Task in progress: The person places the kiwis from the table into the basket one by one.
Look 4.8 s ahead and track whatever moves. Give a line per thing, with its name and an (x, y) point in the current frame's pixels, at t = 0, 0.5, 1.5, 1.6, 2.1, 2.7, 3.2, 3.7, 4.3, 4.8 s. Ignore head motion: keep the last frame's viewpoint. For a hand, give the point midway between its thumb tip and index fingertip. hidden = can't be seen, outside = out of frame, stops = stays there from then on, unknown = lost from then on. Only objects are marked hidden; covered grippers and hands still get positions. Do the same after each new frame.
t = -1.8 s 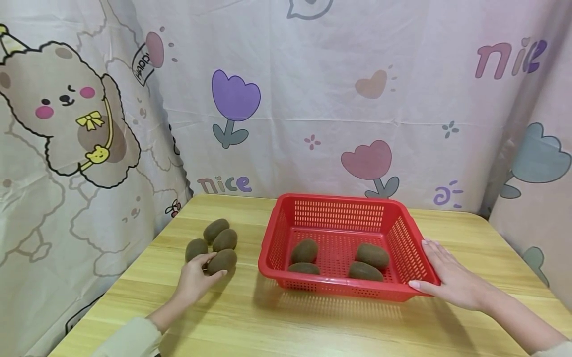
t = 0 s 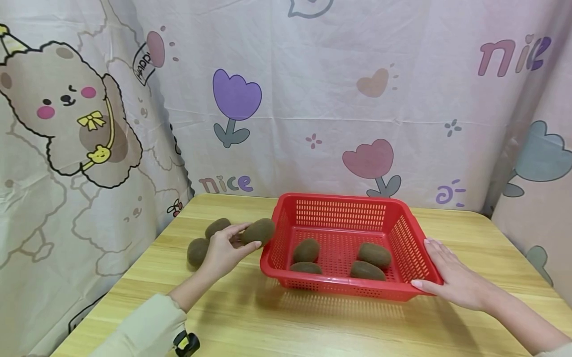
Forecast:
brown kiwi: (258, 232) (281, 235) (334, 256) (336, 257) (337, 266) stops
left hand: (249, 236) (273, 238) (334, 259) (335, 261) (338, 268) (322, 236) (282, 223) (251, 226) (229, 237) (222, 242)

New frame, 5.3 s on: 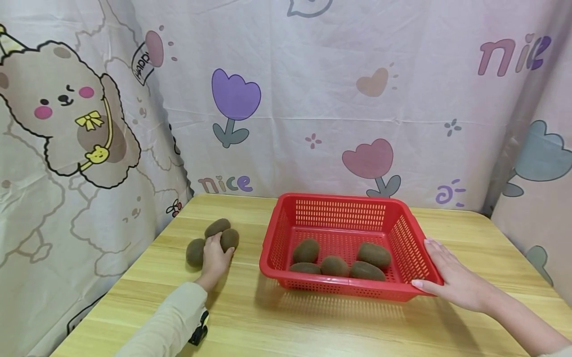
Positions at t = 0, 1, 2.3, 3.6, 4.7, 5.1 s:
brown kiwi: (229, 240) (241, 239) (263, 221) (324, 235) (328, 228) (328, 228)
left hand: (219, 242) (231, 241) (255, 223) (320, 236) (300, 230) (273, 218)

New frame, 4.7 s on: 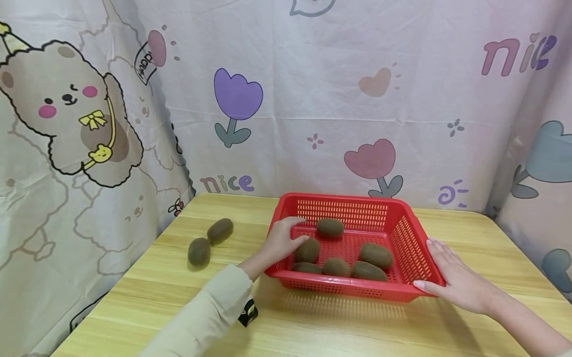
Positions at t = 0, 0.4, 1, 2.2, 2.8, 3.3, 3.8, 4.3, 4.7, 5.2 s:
brown kiwi: (199, 252) (199, 252) (199, 252) (198, 249) (199, 248) (204, 244) (211, 239) (222, 235) (231, 231) (244, 226)
left hand: (301, 230) (275, 218) (236, 223) (190, 251) (189, 252) (196, 248) (201, 242) (214, 236) (224, 232) (238, 227)

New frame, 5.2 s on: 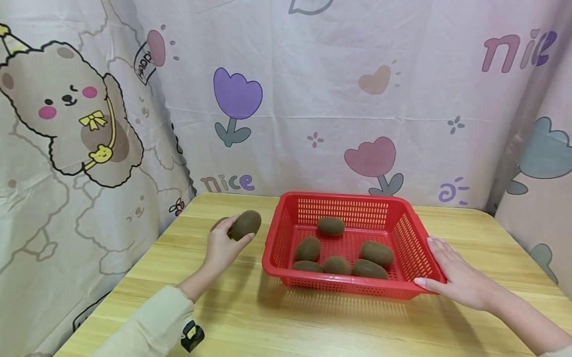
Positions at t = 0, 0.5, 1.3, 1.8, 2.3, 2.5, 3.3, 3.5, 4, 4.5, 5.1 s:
brown kiwi: (246, 225) (266, 224) (299, 230) (320, 237) (324, 247) stops
left hand: (240, 227) (261, 225) (297, 230) (318, 239) (322, 247) (319, 244) (275, 221) (263, 221) (239, 222) (220, 228) (210, 232)

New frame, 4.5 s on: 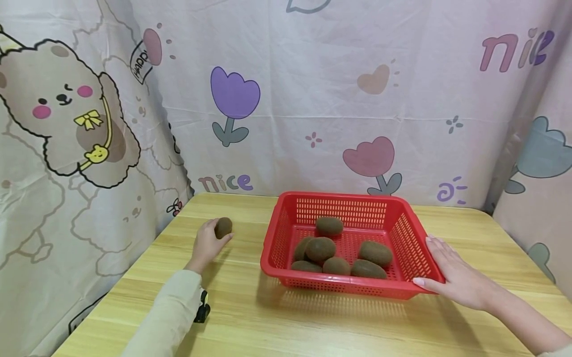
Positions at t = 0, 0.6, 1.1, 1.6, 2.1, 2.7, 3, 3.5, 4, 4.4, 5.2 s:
brown kiwi: (223, 227) (221, 228) (221, 228) (222, 229) (228, 229) (233, 226) (236, 224) (241, 222) (250, 218) (264, 220) (296, 229)
left hand: (218, 228) (208, 232) (208, 232) (211, 233) (217, 234) (222, 231) (224, 228) (229, 226) (238, 222) (253, 224) (286, 233)

